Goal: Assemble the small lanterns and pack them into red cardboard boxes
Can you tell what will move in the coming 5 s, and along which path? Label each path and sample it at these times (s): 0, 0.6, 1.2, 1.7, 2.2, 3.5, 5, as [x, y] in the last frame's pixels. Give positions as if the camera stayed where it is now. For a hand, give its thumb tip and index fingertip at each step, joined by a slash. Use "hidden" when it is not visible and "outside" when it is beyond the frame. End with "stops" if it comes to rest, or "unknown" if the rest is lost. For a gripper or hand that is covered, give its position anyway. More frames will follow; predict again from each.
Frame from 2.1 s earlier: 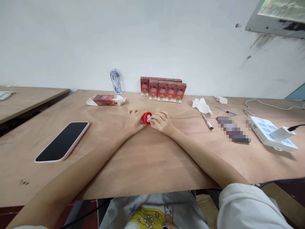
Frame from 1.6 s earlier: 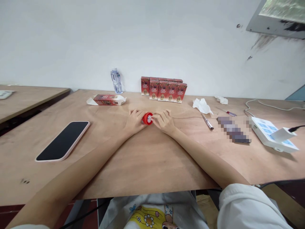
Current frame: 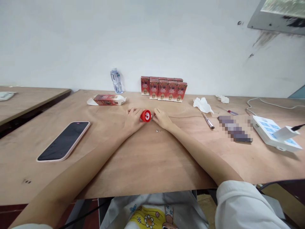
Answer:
red mini lantern: [145, 116] [144, 115] [144, 115] [144, 115] [141, 112] [137, 112] [142, 113]
left hand: [147, 119]/[146, 112] [145, 117]/[145, 110] [145, 117]/[146, 111] [147, 117]/[146, 110] [147, 116]/[143, 105] [142, 111]/[140, 105] [145, 117]/[150, 113]
right hand: [154, 115]/[153, 116] [156, 123]/[155, 119] [157, 129]/[156, 130] [156, 127]/[157, 128] [149, 115]/[147, 116] [159, 112]/[157, 111] [142, 112]/[140, 115]

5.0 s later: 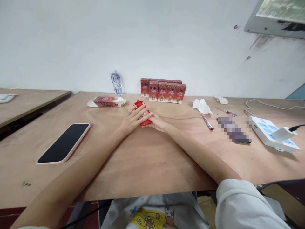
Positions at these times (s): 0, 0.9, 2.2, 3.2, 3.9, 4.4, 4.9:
red mini lantern: [142, 114] [142, 115] [157, 103] [146, 104] stops
red cardboard lantern box: [153, 91] [153, 91] [153, 91] [153, 91] [151, 85] [162, 114] [154, 115]
left hand: [145, 119]/[150, 115] [141, 115]/[148, 110] [155, 122]/[157, 116] [150, 123]/[159, 125] [162, 132]/[170, 130] [155, 121]/[154, 113] [148, 115]/[147, 113]
right hand: [142, 114]/[140, 116] [137, 120]/[145, 112] [155, 102]/[159, 100] [159, 101]/[156, 91] [153, 93]/[153, 86] [174, 118]/[174, 108] unknown

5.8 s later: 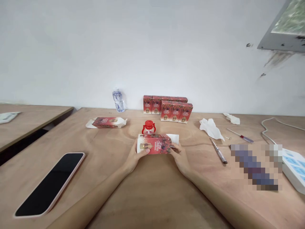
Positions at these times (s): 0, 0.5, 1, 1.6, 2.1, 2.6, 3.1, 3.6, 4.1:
white mini lantern: hidden [176, 139] [189, 137] [186, 144] stops
red cardboard lantern box: [155, 144] [155, 143] [147, 132] [146, 131] [168, 147] [170, 145] [169, 145] [165, 143] [171, 145]
left hand: [149, 149]/[146, 141] [148, 150]/[146, 138] [135, 136]/[146, 139] [135, 139]/[149, 143] [158, 164]/[158, 149] [159, 162]/[160, 153] [157, 158]/[159, 148] [149, 151]/[154, 146] [159, 166]/[152, 149]
right hand: [167, 148]/[164, 146] [179, 137]/[180, 138] [197, 123]/[195, 126] [171, 159]/[180, 148] [161, 161]/[163, 151] [167, 156]/[165, 150] [168, 156]/[165, 151] [165, 156]/[159, 152] [166, 157]/[162, 149]

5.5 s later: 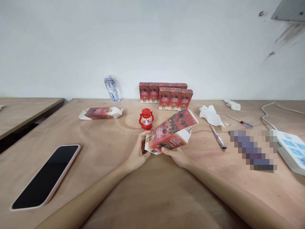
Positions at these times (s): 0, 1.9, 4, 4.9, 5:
red cardboard lantern box: [170, 132] [182, 137] [93, 106] [87, 128] [87, 128]
left hand: [156, 151]/[152, 134] [153, 155]/[159, 139] [89, 125]/[85, 108] [155, 156]/[160, 146] [157, 151]/[161, 140]
right hand: [161, 148]/[157, 140] [172, 166]/[157, 148] [150, 175]/[146, 152] [176, 130]/[180, 119] [176, 132]/[182, 121]

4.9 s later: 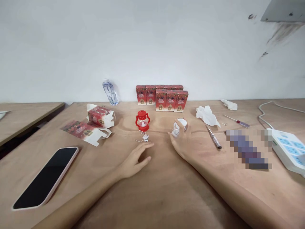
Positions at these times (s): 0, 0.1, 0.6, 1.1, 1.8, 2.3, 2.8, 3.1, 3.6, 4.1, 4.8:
white mini lantern: [179, 128] [176, 131] [152, 145] [142, 141] [150, 159] [148, 158] [148, 156] [145, 145] [143, 144] [142, 141] [138, 137]
wire lantern handle: hidden hidden [142, 147] [148, 143] hidden hidden hidden [158, 145] [160, 134] [159, 135] [158, 134]
left hand: [150, 157]/[155, 147] [152, 152]/[156, 141] [158, 157]/[155, 142] [141, 141]/[141, 135] [144, 154]/[151, 149] [146, 153]/[150, 146] [144, 152]/[149, 145] [140, 146]/[144, 137] [140, 144]/[143, 137] [142, 142]/[142, 137] [141, 143]/[139, 134]
right hand: [171, 131]/[175, 120] [171, 132]/[175, 122] [153, 156]/[154, 148] [158, 155]/[159, 157] [156, 153]/[168, 160] [155, 156]/[168, 164] [156, 156]/[164, 164] [165, 142]/[170, 153] [163, 140]/[166, 137] [162, 141]/[161, 137] [166, 140]/[163, 140]

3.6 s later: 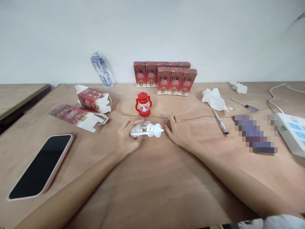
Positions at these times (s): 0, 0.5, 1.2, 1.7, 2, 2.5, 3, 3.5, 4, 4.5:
white mini lantern: [146, 130] [145, 127] [139, 123] [142, 121] [150, 128] [155, 133] [154, 132] [155, 132] [160, 131] [160, 131]
left hand: [141, 131]/[145, 123] [143, 129]/[143, 123] [142, 129]/[139, 120] [146, 129]/[138, 116] [150, 136]/[148, 123] [151, 140]/[152, 127] [153, 142]/[151, 127] [154, 146]/[152, 126] [149, 140]/[150, 136] [149, 139]/[150, 138]
right hand: [166, 126]/[168, 123] [165, 127]/[164, 123] [169, 126]/[166, 126] [164, 129]/[163, 116] [162, 133]/[165, 116] [160, 140]/[159, 123] [161, 135]/[159, 126] [161, 128]/[158, 128] [166, 122]/[163, 123] [166, 121]/[163, 123]

